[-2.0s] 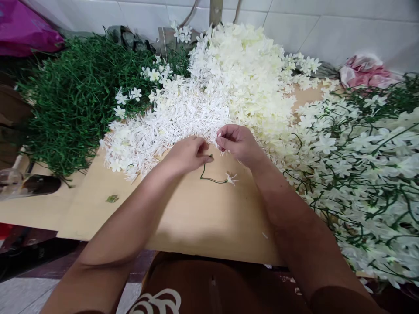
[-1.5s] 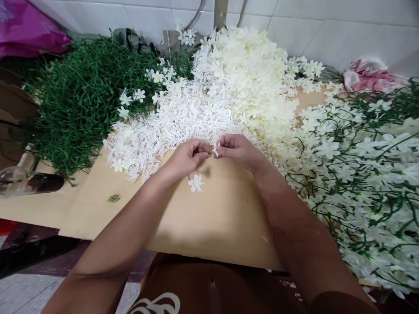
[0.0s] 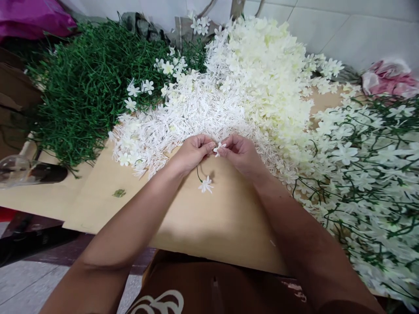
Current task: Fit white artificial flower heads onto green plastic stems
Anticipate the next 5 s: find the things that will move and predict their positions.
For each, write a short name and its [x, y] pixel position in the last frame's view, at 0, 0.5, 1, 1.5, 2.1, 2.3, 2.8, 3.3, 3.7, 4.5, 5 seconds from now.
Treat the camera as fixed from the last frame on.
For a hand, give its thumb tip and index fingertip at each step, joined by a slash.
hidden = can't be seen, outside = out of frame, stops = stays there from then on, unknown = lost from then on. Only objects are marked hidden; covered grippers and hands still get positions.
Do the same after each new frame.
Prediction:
white plastic stamen: hidden hidden hidden hidden hidden hidden hidden hidden [240, 116] [221, 139] [217, 138]
left hand: [221, 145]/[211, 149] [220, 144]/[213, 148] [218, 148]/[213, 150] [217, 149]/[213, 151] [218, 146]/[210, 155] [216, 149]/[210, 157] [223, 140]/[214, 155] [228, 144]/[223, 154] [224, 146]/[222, 155] [224, 139]/[222, 138] [218, 133]/[212, 140]
right hand: [213, 151]/[223, 150] [220, 147]/[225, 151] [219, 147]/[225, 149] [214, 149]/[223, 151] [219, 149]/[225, 150] [217, 150]/[223, 151] [218, 149]/[227, 149] [268, 117]/[269, 116] [240, 117]/[240, 117] [227, 140]/[225, 146] [221, 140]/[223, 143]

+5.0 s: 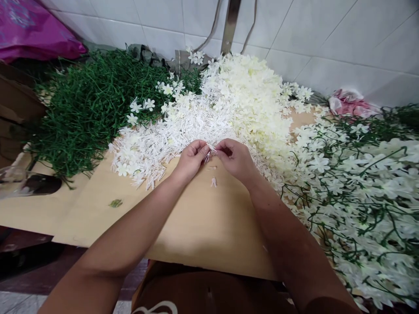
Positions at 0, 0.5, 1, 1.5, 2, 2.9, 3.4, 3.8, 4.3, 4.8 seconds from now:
white plastic stamen: [212, 150] [220, 145] [237, 136] [227, 135] [218, 147] [221, 144] [220, 145] hidden hidden hidden
white flower head: hidden hidden hidden [220, 131] [214, 145] stops
left hand: [213, 146]/[208, 152] [214, 146]/[212, 150] [235, 102]/[239, 100] [224, 123]/[222, 131] [214, 140]/[219, 149] [215, 144]/[213, 145] [217, 141]/[213, 143] [219, 145]/[211, 146] [217, 141]/[214, 141] [218, 141]/[215, 140]
right hand: [215, 152]/[217, 154] [222, 144]/[223, 147] [235, 137]/[236, 141] [229, 139]/[232, 144] [220, 146]/[222, 150] [219, 143]/[225, 146] [220, 145]/[225, 147] [220, 146]/[224, 150] [219, 143]/[224, 146] [215, 148]/[221, 149]

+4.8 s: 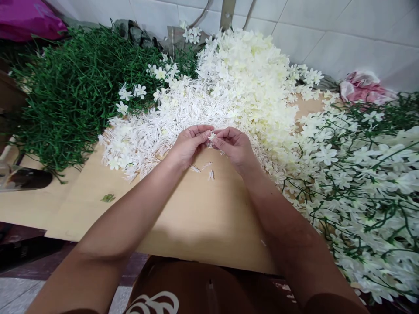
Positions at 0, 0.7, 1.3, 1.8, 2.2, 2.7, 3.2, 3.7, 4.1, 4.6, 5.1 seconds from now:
white flower head: [212, 136] [215, 133] [214, 132] [215, 135] [215, 134] [218, 135] [217, 137] [213, 139] [219, 140] [220, 140] [216, 138]
green plastic stem: hidden hidden hidden hidden hidden hidden hidden hidden hidden [118, 82] [191, 148]
left hand: [215, 131]/[212, 130] [213, 136]/[211, 130] [210, 135]/[209, 130] [212, 139]/[212, 133] [211, 136]/[211, 131] [216, 138]/[214, 133] [217, 136]/[213, 134] [210, 141]/[212, 141] [135, 108]/[134, 101] [115, 73]/[122, 75] [185, 113]/[182, 127]

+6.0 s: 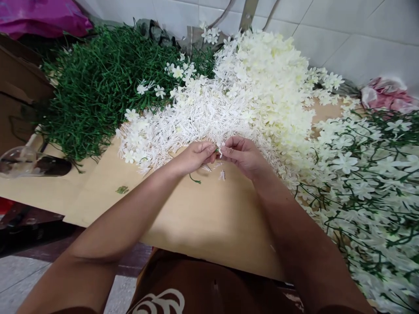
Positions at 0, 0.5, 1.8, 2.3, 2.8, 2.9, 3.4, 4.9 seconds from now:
white flower head: [220, 149] [218, 152] [219, 159] [219, 157] [219, 157] [218, 158] [161, 169] [211, 160]
green plastic stem: [193, 178] [192, 177] [191, 179] [189, 180] [193, 178] [191, 179] [172, 170] [195, 184]
left hand: [225, 145]/[209, 161] [227, 148]/[209, 162] [220, 162]/[210, 168] [224, 159]/[212, 167] [223, 156]/[214, 165] [223, 159]/[212, 167] [208, 142]/[200, 152] [220, 84]/[220, 83]
right hand: [220, 150]/[225, 152] [212, 156]/[223, 154] [214, 166]/[224, 161] [214, 166]/[223, 158] [216, 163]/[224, 157] [214, 165]/[224, 159] [206, 168]/[214, 158] [244, 130]/[247, 134]

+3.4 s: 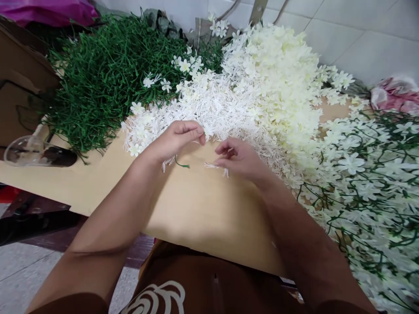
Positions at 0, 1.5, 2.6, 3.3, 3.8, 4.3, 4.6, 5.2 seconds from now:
white flower head: [168, 162] [217, 155] [217, 155] [217, 155] [217, 155] [220, 165] [222, 171] [226, 183]
green plastic stem: [179, 163] [200, 178] [200, 178] [200, 178] [200, 178] [210, 173] [211, 159] [209, 168]
white flower head: hidden [229, 72] [235, 134] [236, 134] [238, 135] [231, 162] [226, 165] [231, 143]
left hand: [216, 136]/[206, 147] [228, 78]/[229, 77] [235, 139]/[234, 131] [234, 138]/[237, 129] [234, 135]/[232, 135] [211, 183]/[212, 179] [208, 162]/[210, 166] [229, 145]/[219, 150]
right hand: [212, 163]/[219, 153] [252, 126]/[255, 130] [239, 134]/[238, 138] [235, 136]/[238, 138] [241, 134]/[244, 134] [234, 164]/[231, 161] [226, 166]/[226, 164] [233, 142]/[234, 141]

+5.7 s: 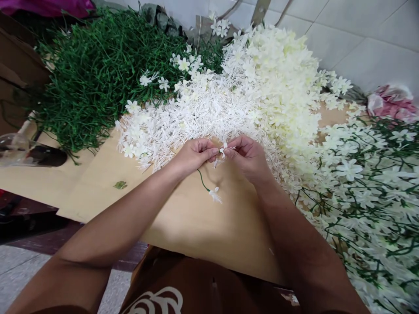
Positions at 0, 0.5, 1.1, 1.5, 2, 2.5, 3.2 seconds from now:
white flower head: [215, 194] [210, 195] [206, 190] [211, 195] [215, 190] stops
white flower head: [223, 150] [220, 157] [222, 155] [221, 155] [216, 156] [220, 153] [219, 161]
left hand: [225, 152]/[215, 156] [223, 157]/[214, 157] [224, 153]/[217, 158] [229, 152]/[218, 165] [218, 155]/[211, 164] [226, 149]/[212, 162] [218, 156]/[210, 166]
right hand: [222, 152]/[229, 151] [215, 163]/[225, 158] [220, 157]/[225, 156] [220, 156]/[224, 155] [212, 160]/[223, 157] [219, 156]/[223, 155] [214, 165]/[223, 159]

